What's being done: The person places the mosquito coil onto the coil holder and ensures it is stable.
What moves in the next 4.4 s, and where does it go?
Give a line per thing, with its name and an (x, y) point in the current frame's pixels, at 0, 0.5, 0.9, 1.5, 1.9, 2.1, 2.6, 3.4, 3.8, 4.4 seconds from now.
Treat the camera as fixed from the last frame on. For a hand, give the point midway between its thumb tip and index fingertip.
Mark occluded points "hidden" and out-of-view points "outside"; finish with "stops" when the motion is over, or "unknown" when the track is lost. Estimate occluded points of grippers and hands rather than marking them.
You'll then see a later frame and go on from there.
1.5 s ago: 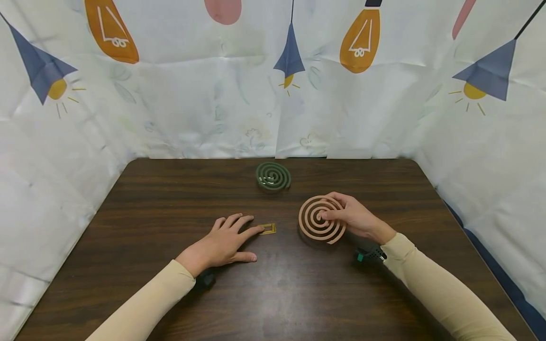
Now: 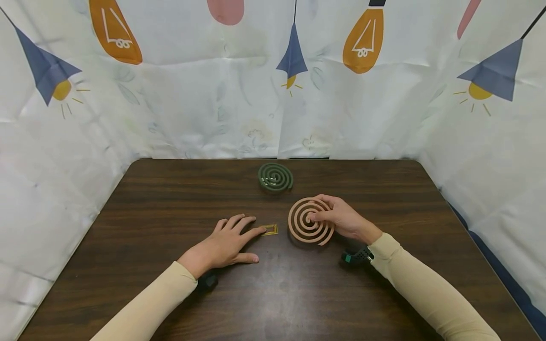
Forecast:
tan spiral mosquito coil: (311, 221) (307, 221) (304, 220) (300, 219) (296, 218) (294, 219) (290, 219) (282, 222) stops
right hand: (300, 212) (297, 212) (294, 212) (289, 211) (285, 210) (283, 210) (278, 210) (270, 213) (267, 214) (266, 214)

